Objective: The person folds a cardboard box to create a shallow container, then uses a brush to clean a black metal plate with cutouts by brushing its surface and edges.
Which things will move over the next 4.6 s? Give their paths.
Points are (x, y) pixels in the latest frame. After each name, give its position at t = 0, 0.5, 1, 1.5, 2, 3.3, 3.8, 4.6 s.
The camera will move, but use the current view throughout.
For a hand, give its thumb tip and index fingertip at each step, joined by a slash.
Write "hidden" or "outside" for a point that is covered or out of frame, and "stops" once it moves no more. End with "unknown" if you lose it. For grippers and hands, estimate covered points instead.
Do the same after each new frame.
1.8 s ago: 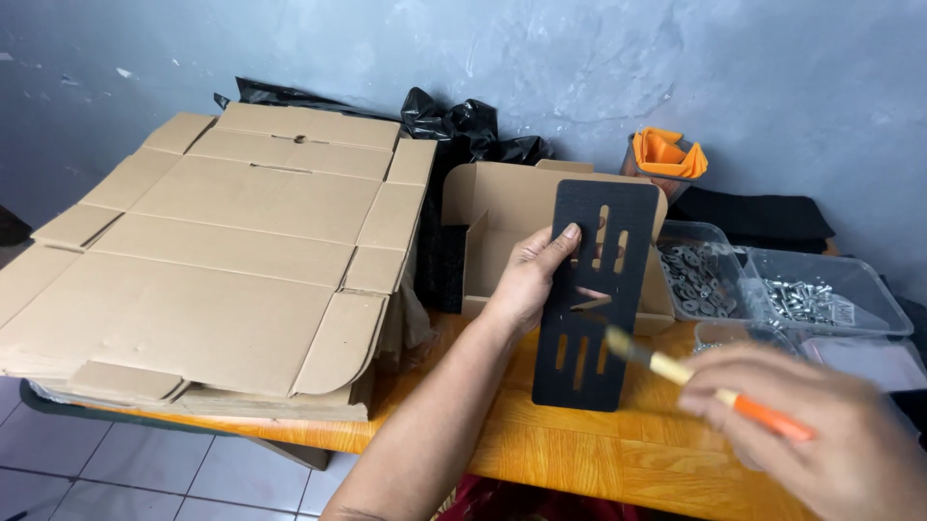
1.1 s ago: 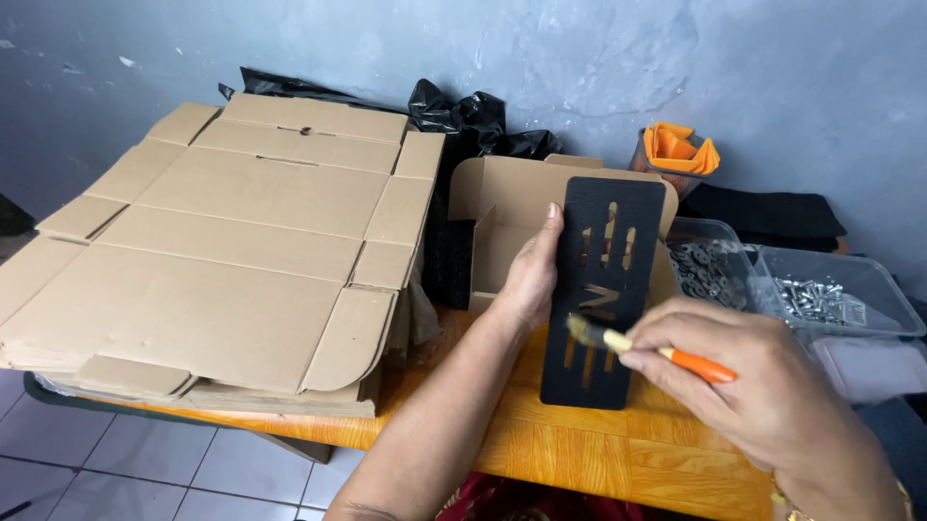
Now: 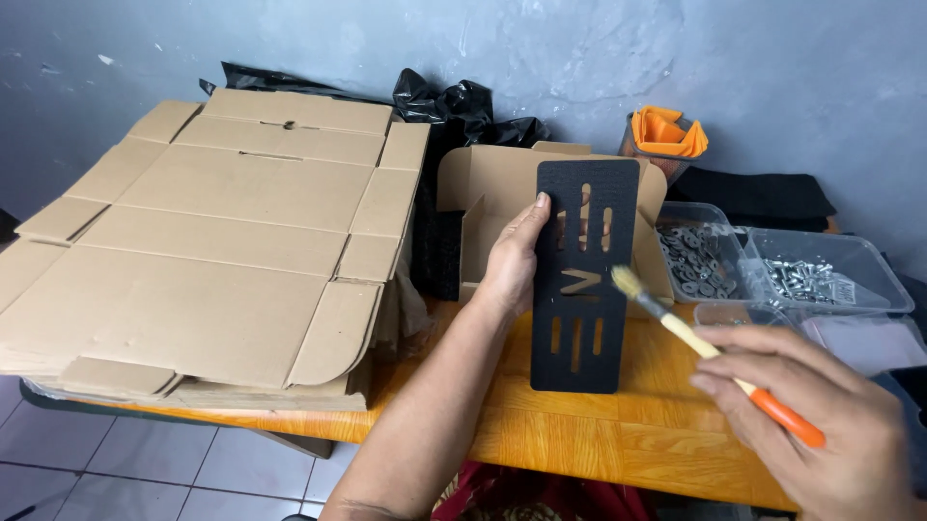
slotted plate with black and tan faces: (582, 278) (539, 226) (540, 227) (574, 271) (578, 287) (562, 292) (560, 289) (558, 285)
orange-handled brush: (710, 352) (709, 421) (659, 447) (657, 367) (620, 361) (630, 252) (679, 297) (645, 282)
left hand: (545, 197)/(575, 196) (466, 172)/(505, 158) (471, 170)/(511, 156) (514, 186)/(551, 210) (546, 202)/(557, 187) (474, 191)/(543, 174) (472, 187)/(564, 159) (480, 189)/(562, 152)
right hand: (702, 389)/(698, 363) (678, 416)/(696, 413) (640, 464)/(637, 452) (604, 369)/(636, 330) (576, 364)/(591, 365) (588, 297)/(616, 252) (647, 315)/(654, 285) (638, 256)/(629, 276)

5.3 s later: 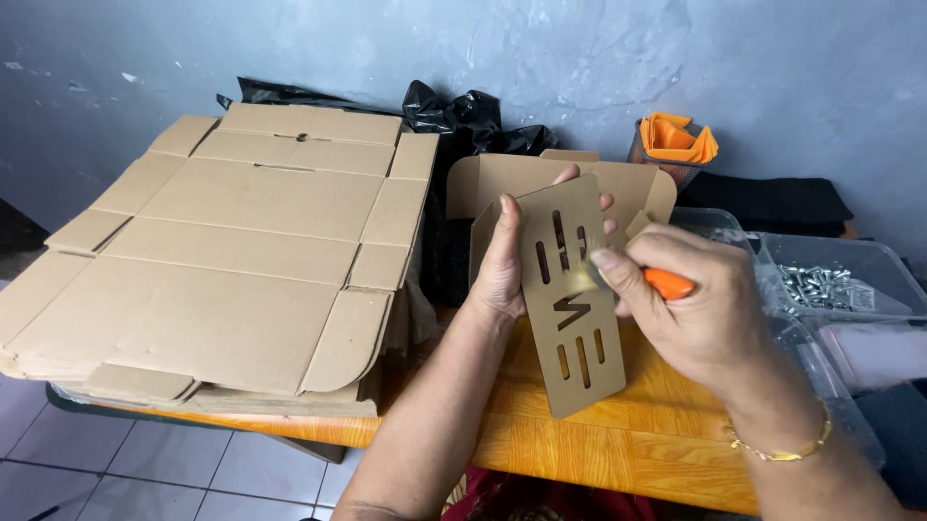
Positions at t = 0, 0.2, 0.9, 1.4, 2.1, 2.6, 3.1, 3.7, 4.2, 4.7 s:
slotted plate with black and tan faces: (569, 298) (568, 296) (561, 292) (560, 290) stops
orange-handled brush: (637, 278) (664, 266) (597, 327) (589, 301) (673, 430) (661, 411) (648, 390) (653, 422) (643, 416) (628, 407)
left hand: (503, 200)/(577, 174) (495, 194)/(574, 170) (482, 192)/(568, 166) (487, 190)/(564, 168) (478, 188)/(558, 164) (471, 190)/(555, 160) (483, 195)/(559, 163) (477, 190)/(546, 160) (482, 189)/(549, 160) (486, 190)/(552, 159)
right hand: (603, 263)/(632, 301) (637, 252)/(639, 278) (572, 314)/(598, 350) (567, 303)/(573, 318) (645, 448)/(640, 450) (659, 403)/(642, 414) (645, 402)/(634, 398) (630, 420)/(630, 430) (635, 415)/(623, 404) (628, 423)/(607, 412)

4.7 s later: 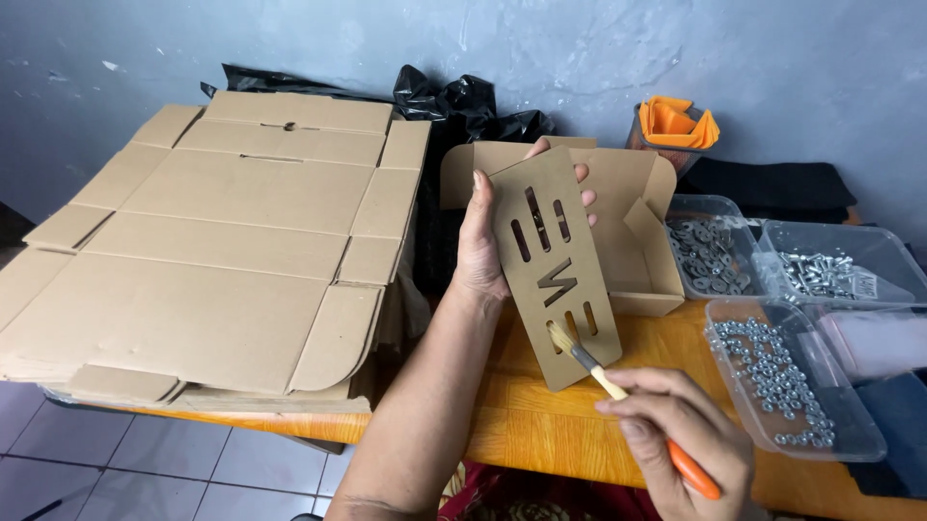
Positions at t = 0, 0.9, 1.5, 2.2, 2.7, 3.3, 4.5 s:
slotted plate with black and tan faces: (555, 275) (556, 276) (553, 275) (558, 281) (552, 279) (560, 283) (564, 293)
orange-handled brush: (627, 402) (654, 374) (641, 378) (657, 385) (688, 417) (653, 399) (587, 247)
left hand: (479, 178)/(549, 145) (482, 179)/(551, 143) (487, 179)/(547, 147) (491, 178)/(554, 153) (480, 176)/(550, 145) (486, 174)/(565, 155) (480, 171)/(581, 158)
right hand: (627, 419)/(606, 407) (648, 380)/(636, 373) (631, 378)/(622, 377) (629, 384)/(629, 385) (652, 418)/(677, 433) (612, 413)/(633, 420) (581, 245)/(567, 235)

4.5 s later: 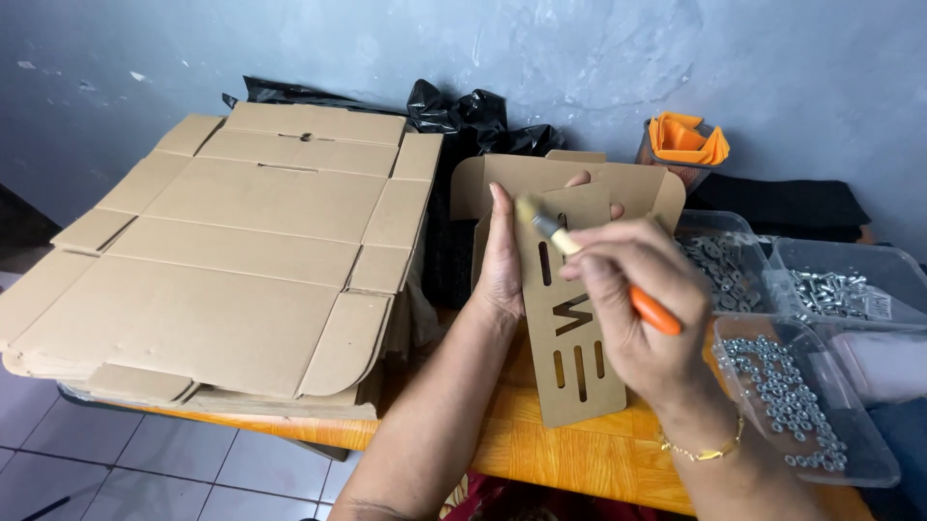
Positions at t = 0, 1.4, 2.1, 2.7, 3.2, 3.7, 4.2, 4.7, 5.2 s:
slotted plate with black and tan faces: (569, 307) (559, 289) (535, 266) (533, 266) (538, 270) (537, 261) (538, 273) (560, 297) (568, 305)
orange-handled brush: (591, 263) (692, 428) (723, 452) (699, 481) (729, 427) (630, 453) (754, 413) (705, 407) (665, 275)
left hand: (489, 186)/(588, 175) (465, 183)/(550, 160) (425, 187)/(506, 138) (413, 188)/(496, 138) (416, 182)/(493, 143) (409, 185)/(482, 139) (419, 183)/(500, 147) (475, 188)/(560, 167) (491, 192)/(576, 175)
right hand: (585, 261)/(571, 251) (676, 432)/(661, 412) (689, 436)/(695, 435) (673, 482)/(682, 490) (696, 467)/(701, 444) (625, 493)/(614, 466) (742, 416)/(726, 397) (695, 436)/(689, 418) (654, 273)/(659, 272)

